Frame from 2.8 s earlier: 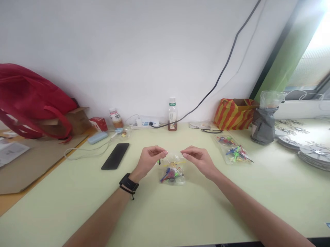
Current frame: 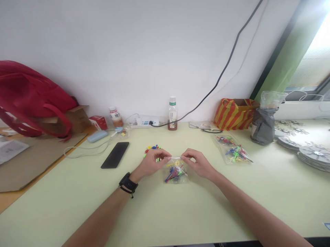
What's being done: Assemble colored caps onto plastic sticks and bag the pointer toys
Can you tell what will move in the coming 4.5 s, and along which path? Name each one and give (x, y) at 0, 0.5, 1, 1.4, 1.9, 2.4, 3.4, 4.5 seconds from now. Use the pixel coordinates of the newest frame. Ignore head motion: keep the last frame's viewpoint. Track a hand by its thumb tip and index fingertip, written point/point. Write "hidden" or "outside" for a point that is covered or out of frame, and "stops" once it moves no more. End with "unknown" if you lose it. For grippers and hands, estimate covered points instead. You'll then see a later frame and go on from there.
small clear zip bag of colorful pointers: (176, 172) (176, 176) (178, 176) (202, 144) (205, 139) (208, 139) stops
bunch of round colored caps: (151, 149) (151, 149) (151, 149) (151, 149) (161, 153) (171, 156) (169, 155) (175, 154)
bunch of colored plastic pointer sticks: (159, 161) (159, 161) (159, 161) (159, 161) (159, 156) (180, 164) (180, 162) (186, 160)
left hand: (172, 159)/(172, 158) (175, 163)/(175, 167) (174, 161)/(168, 164) (158, 147)/(157, 141) (164, 157)/(164, 149) (163, 160)/(172, 150) (169, 161)/(172, 154) (169, 160)/(175, 153)
right hand: (182, 157)/(182, 163) (180, 163)/(183, 168) (186, 164)/(190, 167) (199, 145)/(199, 147) (193, 150)/(194, 150) (188, 157)/(183, 148) (187, 161)/(181, 159) (190, 161)/(188, 163)

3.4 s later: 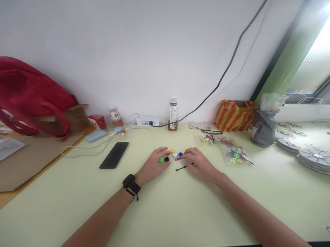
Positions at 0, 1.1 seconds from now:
right hand: (187, 162)/(181, 160) (191, 162)/(188, 164)

